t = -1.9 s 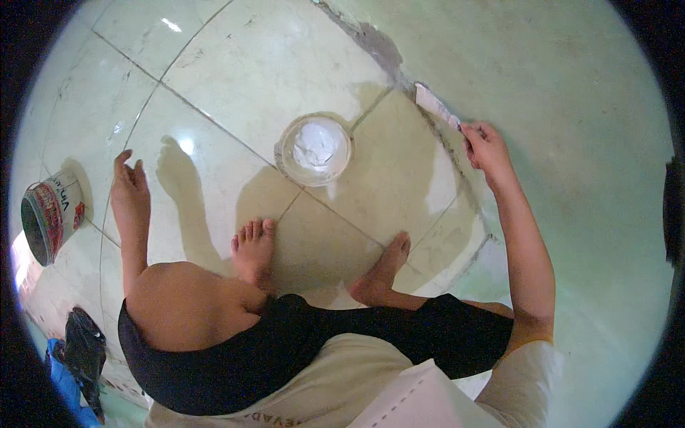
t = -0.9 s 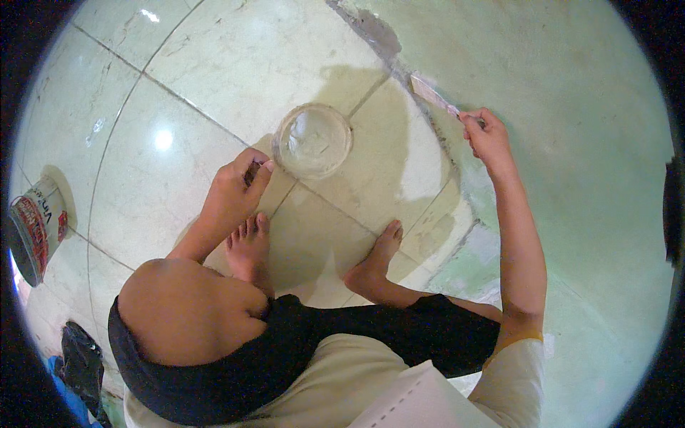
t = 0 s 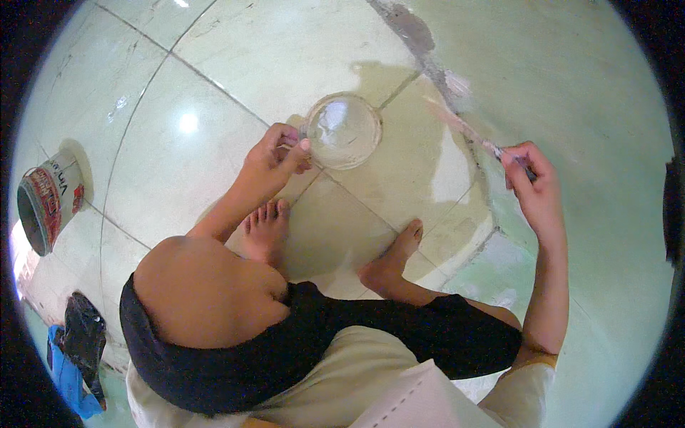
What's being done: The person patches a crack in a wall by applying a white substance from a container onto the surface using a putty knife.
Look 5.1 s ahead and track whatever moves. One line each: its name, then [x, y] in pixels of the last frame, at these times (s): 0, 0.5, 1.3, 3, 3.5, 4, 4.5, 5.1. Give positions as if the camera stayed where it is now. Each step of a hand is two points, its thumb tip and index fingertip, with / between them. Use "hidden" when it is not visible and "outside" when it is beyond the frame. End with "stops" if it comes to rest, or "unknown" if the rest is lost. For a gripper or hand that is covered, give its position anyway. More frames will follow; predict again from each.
metal putty knife with dark handle: [478, 139] [355, 147] [387, 143] [462, 92] [462, 90] [458, 89] [456, 85] [464, 94]
clear plastic cup of white putty: [342, 132] [344, 131] [346, 130] [329, 127] stops
left hand: [305, 145]/[300, 140] [311, 147]/[308, 120] [312, 146]/[311, 124] [297, 142]/[295, 118] [299, 141]/[299, 118] [298, 141]/[298, 118] [297, 141]/[296, 119] [294, 144]/[293, 122]
right hand: [505, 159]/[504, 160] [379, 150]/[387, 153] [426, 151]/[421, 160] [480, 107]/[481, 117] [478, 102]/[480, 112] [472, 98]/[475, 110] [470, 95]/[477, 109] [486, 111]/[490, 127]

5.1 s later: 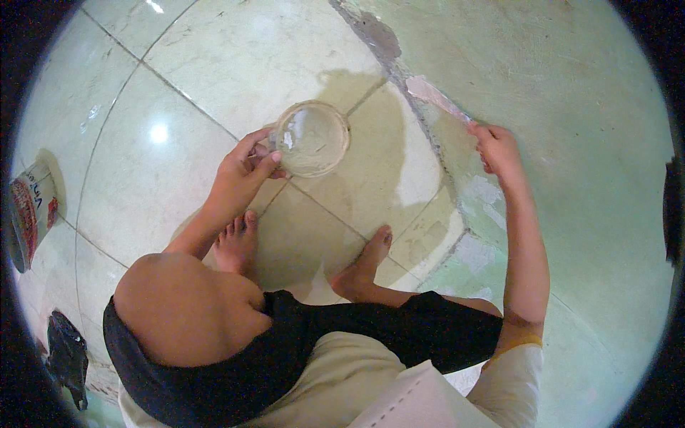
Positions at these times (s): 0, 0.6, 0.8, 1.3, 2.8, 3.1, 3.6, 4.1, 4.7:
metal putty knife with dark handle: [448, 106] [465, 131] [445, 117] [438, 111] [438, 98] [461, 119] [473, 128] [468, 130] [434, 104]
right hand: [471, 122]/[473, 138] [481, 146]/[480, 158] [464, 136]/[466, 141] [454, 126]/[462, 138] [454, 110]/[458, 121] [475, 133]/[475, 141] [487, 143]/[487, 149] [481, 146]/[483, 149] [444, 115]/[455, 124]

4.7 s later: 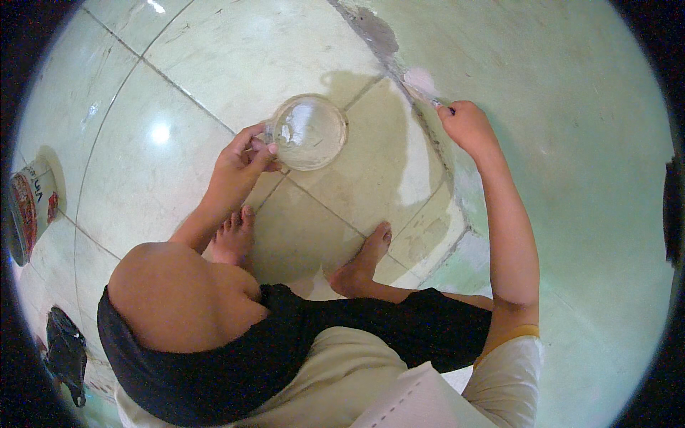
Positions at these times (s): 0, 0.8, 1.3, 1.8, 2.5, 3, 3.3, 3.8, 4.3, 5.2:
metal putty knife with dark handle: [430, 97] [440, 90] [436, 101] [452, 106] [457, 111] [499, 132] [510, 114] [529, 149] [539, 146] [529, 131]
right hand: [440, 108]/[452, 117] [453, 94]/[467, 104] [445, 108]/[456, 119] [472, 117]/[478, 129] [477, 126]/[478, 130] [520, 155]/[516, 162] [527, 151]/[523, 146] [540, 188]/[539, 185] [544, 181]/[543, 178] [537, 174]/[544, 155]

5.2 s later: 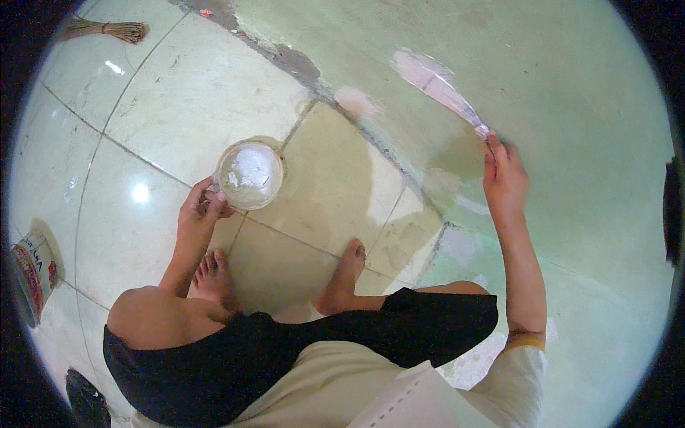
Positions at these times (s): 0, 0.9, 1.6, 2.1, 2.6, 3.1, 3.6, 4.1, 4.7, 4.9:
metal putty knife with dark handle: [468, 113] [481, 156] [474, 160] [489, 155] [452, 113] [422, 105] [458, 154] [526, 158] [489, 104] [481, 122]
right hand: [488, 154]/[490, 133] [491, 190]/[495, 171] [480, 194]/[488, 180] [486, 183]/[492, 168] [463, 147]/[470, 136] [444, 142]/[449, 133] [472, 184]/[476, 173] [545, 190]/[546, 177] [517, 133]/[517, 123] [506, 144]/[507, 130]

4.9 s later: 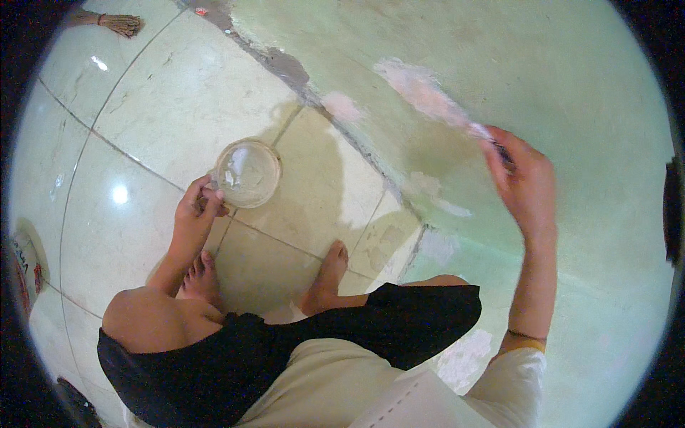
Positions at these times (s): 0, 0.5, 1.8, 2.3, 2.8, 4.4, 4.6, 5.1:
metal putty knife with dark handle: [468, 124] [519, 136] [511, 172] [481, 114] [499, 145] [410, 108] [399, 122] [306, 147]
clear plastic cup of white putty: [247, 173] [247, 175] [244, 173] [244, 172] [243, 173] [244, 171] [278, 144] [275, 146]
left hand: [220, 194]/[213, 177] [220, 198]/[213, 181] [219, 199]/[214, 186] [220, 199]/[215, 187] [219, 198]/[215, 187] [218, 188]/[210, 164] [242, 168]/[232, 147] [230, 163]/[228, 144]
right hand: [490, 143]/[491, 131] [533, 168]/[535, 158] [515, 202]/[512, 203] [491, 158]/[499, 140] [499, 183]/[509, 165] [449, 139]/[449, 120] [445, 141]/[442, 119] [344, 156]/[343, 142]

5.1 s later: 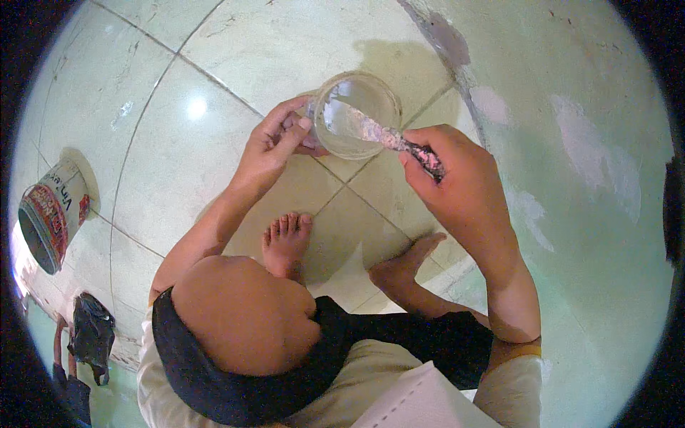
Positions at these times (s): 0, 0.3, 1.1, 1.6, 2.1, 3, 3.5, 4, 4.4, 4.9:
metal putty knife with dark handle: [380, 134] [377, 133] [404, 136] [477, 104] [482, 79] [488, 59] [490, 75] [508, 88] [509, 75] [491, 68]
right hand: [412, 156]/[416, 141] [415, 158]/[418, 139] [443, 160]/[437, 147] [498, 149]/[497, 144] [503, 108]/[500, 105] [503, 74]/[506, 75] [507, 93]/[510, 94] [529, 110]/[529, 109] [530, 100]/[532, 100] [510, 82]/[514, 82]

